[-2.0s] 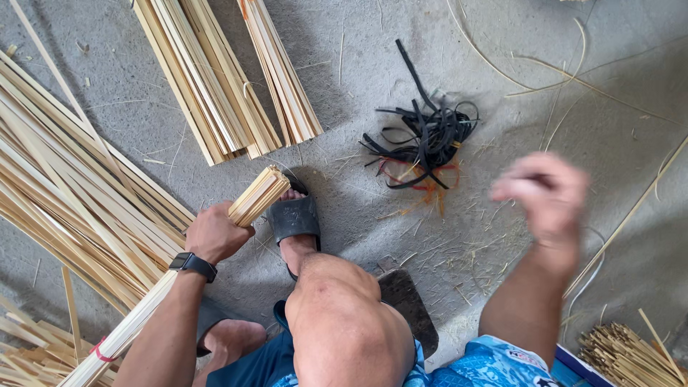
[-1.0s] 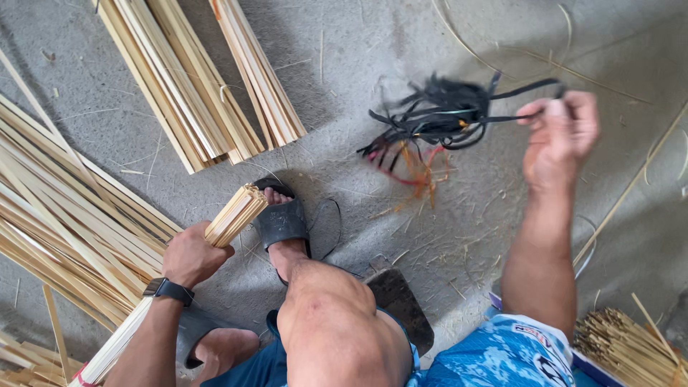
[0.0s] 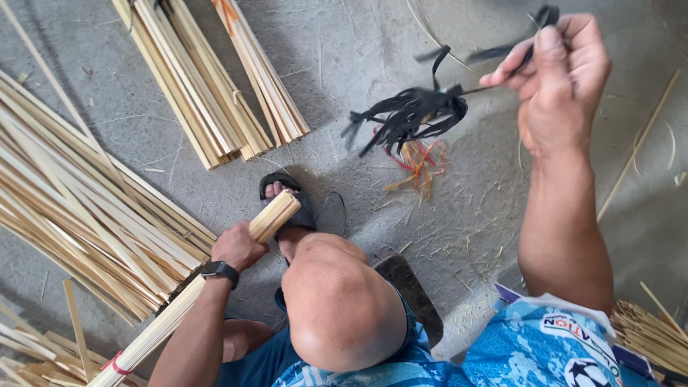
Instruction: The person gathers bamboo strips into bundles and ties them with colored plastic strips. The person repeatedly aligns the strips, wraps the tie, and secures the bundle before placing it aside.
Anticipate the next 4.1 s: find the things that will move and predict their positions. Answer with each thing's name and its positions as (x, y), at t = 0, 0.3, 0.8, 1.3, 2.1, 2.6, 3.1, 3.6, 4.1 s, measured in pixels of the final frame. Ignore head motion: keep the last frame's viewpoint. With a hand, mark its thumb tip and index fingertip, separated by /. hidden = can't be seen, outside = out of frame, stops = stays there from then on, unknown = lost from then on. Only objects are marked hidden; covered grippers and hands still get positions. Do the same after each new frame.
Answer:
bamboo strip bundle with red tie: (177, 309) (168, 309) (148, 294) (148, 294) (140, 294) (116, 288) (104, 289) (96, 289) (83, 304)
tangle of black ties: (414, 113) (372, 115) (323, 144) (328, 127) (315, 67) stops
black tie strip: (527, 48) (459, 25) (449, 65) (392, 104) (346, 135) (240, 167) (245, 170) (244, 170) (255, 186)
left hand: (266, 243)/(251, 233) (290, 231)/(247, 179) (373, 141)/(362, 123) (377, 113)/(358, 116) (254, 217)/(234, 192) (238, 195)/(226, 183) (257, 185)/(231, 177) (240, 180)/(226, 165) (265, 201)/(240, 192)
right hand: (548, 31)/(541, 38) (466, 38)/(462, 45) outside (661, 61)/(649, 58) (373, 152)/(360, 150) (256, 174)/(254, 182) (260, 179)/(257, 186) (254, 181)/(251, 187) (230, 155)/(233, 162)

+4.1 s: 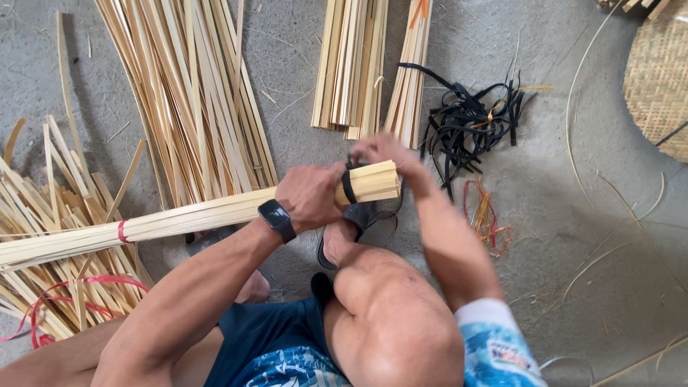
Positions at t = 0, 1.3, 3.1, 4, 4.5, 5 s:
bamboo strip bundle with red tie: (188, 219) (149, 205) (155, 214) (109, 187) (160, 243) (200, 227)
black tie strip: (348, 185) (367, 165) (359, 174) (334, 116) (365, 201) (362, 176)
left hand: (349, 204)/(334, 183) (347, 180)/(346, 162) (366, 203)/(336, 152) (348, 144)/(329, 103) (359, 232)/(334, 192) (373, 169)/(363, 128)
right hand: (345, 145)/(342, 151) (359, 136)/(356, 127) (350, 113)/(348, 114) (416, 138)/(409, 143) (391, 105)/(384, 110) (365, 162)/(370, 157)

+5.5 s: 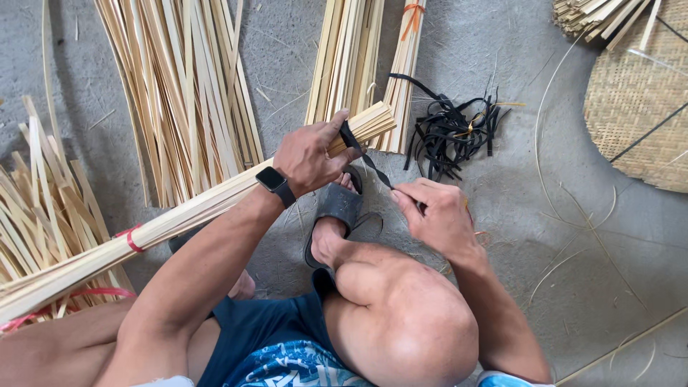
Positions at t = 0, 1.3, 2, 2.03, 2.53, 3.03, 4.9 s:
bamboo strip bundle with red tie: (193, 211) (190, 214) (204, 235) (207, 236) (206, 228) (210, 223) (329, 49)
black tie strip: (360, 148) (350, 149) (374, 181) (374, 182) (364, 169) (356, 159) hidden
left hand: (360, 155)/(346, 107) (347, 152)/(330, 111) (378, 201)/(350, 164) (379, 203)/(350, 163) (368, 185)/(351, 141) (357, 180)/(340, 150) (323, 104)/(319, 68)
right hand: (393, 198)/(393, 190) (374, 211)/(372, 201) (365, 135)/(363, 133) (365, 132)/(362, 131) (375, 188)/(383, 190) (358, 185)/(365, 188) unknown

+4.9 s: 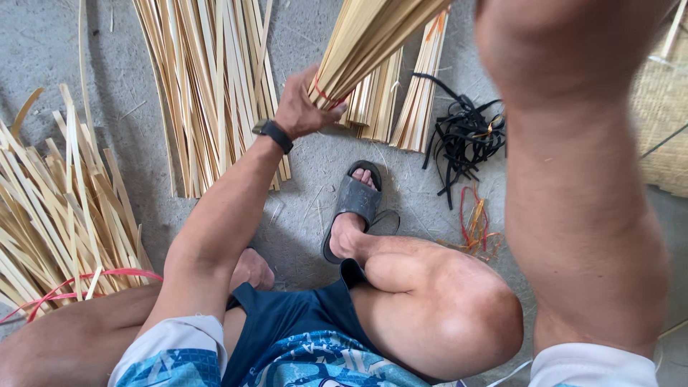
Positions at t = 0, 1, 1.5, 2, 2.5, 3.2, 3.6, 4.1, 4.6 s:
bamboo strip bundle with red tie: (360, 48) (388, 41) (377, 36) (384, 102) (370, 114) (365, 125) (405, 88) (424, 27) (416, 11)
left hand: (351, 102)/(349, 66) (353, 106)/(352, 66) (368, 103)/(365, 77) (385, 176)/(380, 167) (386, 170)/(386, 156) (367, 183)/(376, 168) (391, 169)/(385, 142) (309, 146)/(296, 136) (244, 118)/(197, 99)

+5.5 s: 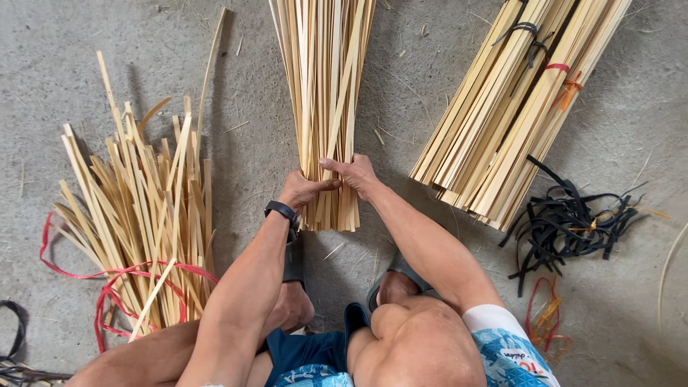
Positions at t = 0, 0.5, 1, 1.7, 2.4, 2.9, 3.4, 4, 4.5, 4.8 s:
loose bunch of long bamboo strips: (325, 91) (322, 98) (314, 103) (291, 90) (296, 69) (293, 94) stops
untied bundle of bamboo strips: hidden hidden (366, 102) (381, 94) (650, 100) (407, 106) (403, 94) (536, 111) (508, 103) (493, 95)
single bamboo strip: hidden hidden hidden hidden hidden hidden hidden (574, 100) (649, 84) outside
left hand: (346, 179)/(333, 164) (336, 175)/(339, 168) (339, 180)/(334, 169) (316, 174)/(296, 173) (282, 180)/(248, 161) (396, 151)/(450, 76) (407, 158)/(399, 144) (448, 209)/(427, 177) (441, 213)/(418, 178) (438, 211)/(416, 187)
right hand: (303, 151)/(319, 152) (328, 154)/(319, 149) (334, 163)/(335, 157) (364, 161)/(362, 144) (535, 158)/(549, 123) (374, 247)/(370, 217) (455, 140)/(506, 68) (619, 74)/(629, 80) (642, 106)/(642, 95) (678, 139)/outside

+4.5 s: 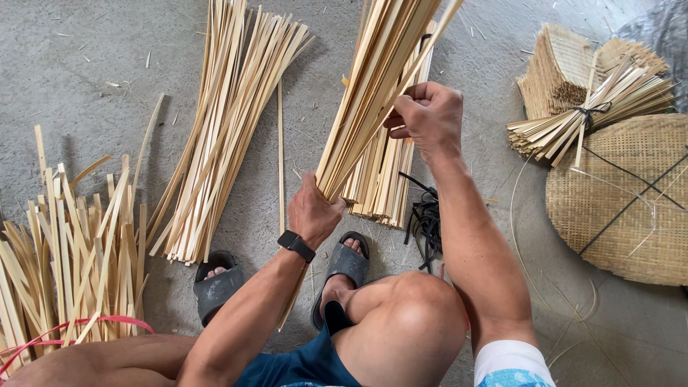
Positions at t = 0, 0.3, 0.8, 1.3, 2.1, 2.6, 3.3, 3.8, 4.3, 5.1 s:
untied bundle of bamboo strips: (357, 124) (349, 123) (355, 120) (352, 121) (346, 163) (359, 163) (362, 162) (349, 160) (346, 148) (333, 163)
single bamboo strip: (400, 95) (419, 104) (297, 103) (104, 103) (130, 243) stops
single bamboo strip: hidden hidden hidden hidden hidden hidden (427, 87) (287, 91) (88, 97) hidden
left hand: (340, 201)/(320, 181) (339, 204)/(320, 190) (335, 207)/(318, 190) (332, 204)/(315, 194) (325, 223)/(353, 220) (356, 233)/(363, 218) (363, 232)/(360, 223) (350, 230)/(353, 209) (345, 219)/(347, 207) (343, 222)/(337, 212)
right hand: (397, 100)/(398, 98) (407, 105)/(413, 98) outside outside (371, 149)/(340, 124) (359, 137)/(353, 124) (438, 58)/(443, 48) unknown

